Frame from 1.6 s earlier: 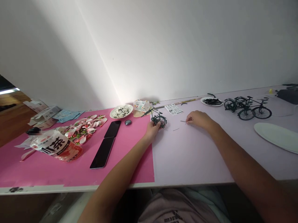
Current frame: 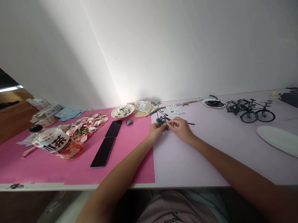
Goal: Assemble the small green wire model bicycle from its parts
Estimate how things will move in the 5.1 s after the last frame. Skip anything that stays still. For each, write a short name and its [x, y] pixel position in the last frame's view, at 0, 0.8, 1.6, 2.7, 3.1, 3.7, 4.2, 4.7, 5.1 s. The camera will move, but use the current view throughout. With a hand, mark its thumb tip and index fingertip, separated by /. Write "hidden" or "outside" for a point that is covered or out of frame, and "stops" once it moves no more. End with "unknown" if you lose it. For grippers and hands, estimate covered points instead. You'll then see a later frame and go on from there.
thin black screwdriver: [189, 123] [189, 123] [189, 123] [187, 122] [175, 118] stops
right hand: [168, 124]/[167, 125] [168, 125]/[166, 126] [168, 125]/[165, 125] [185, 120]/[188, 123] [175, 117]/[173, 118] [173, 120]/[170, 122] stops

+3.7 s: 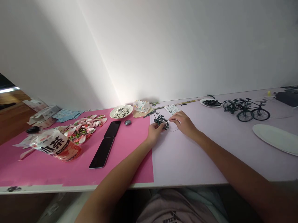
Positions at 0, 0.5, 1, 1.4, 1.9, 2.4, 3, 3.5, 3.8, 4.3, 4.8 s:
right hand: [171, 120]/[168, 122] [172, 119]/[168, 122] [172, 119]/[169, 123] [172, 120]/[168, 124] [173, 120]/[169, 124] [173, 120]/[169, 123] [170, 122]/[167, 122] [170, 123]/[174, 127] stops

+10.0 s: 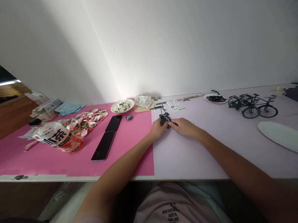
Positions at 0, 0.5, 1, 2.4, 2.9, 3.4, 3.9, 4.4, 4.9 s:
right hand: [169, 123]/[175, 129] [170, 120]/[176, 128] [170, 120]/[176, 124] [171, 120]/[176, 123] [170, 120]/[177, 123] [170, 121]/[176, 124] stops

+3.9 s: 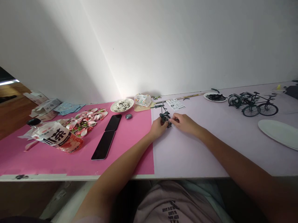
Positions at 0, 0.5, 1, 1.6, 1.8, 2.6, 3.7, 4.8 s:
right hand: [170, 120]/[175, 123] [170, 121]/[174, 124] [170, 122]/[174, 124] [170, 123]/[174, 126] [170, 123]/[175, 127] [170, 127]/[176, 129] stops

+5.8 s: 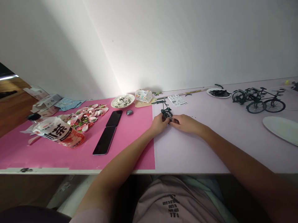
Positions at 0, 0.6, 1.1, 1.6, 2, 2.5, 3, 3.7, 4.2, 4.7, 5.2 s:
right hand: [171, 124]/[176, 125] [171, 124]/[176, 125] [171, 124]/[176, 125] [172, 124]/[176, 125] [171, 124]/[176, 125] [172, 124]/[176, 125] [172, 124]/[175, 126] [171, 125]/[176, 125] [171, 125]/[175, 126] [173, 118]/[176, 124] [172, 117]/[176, 120]

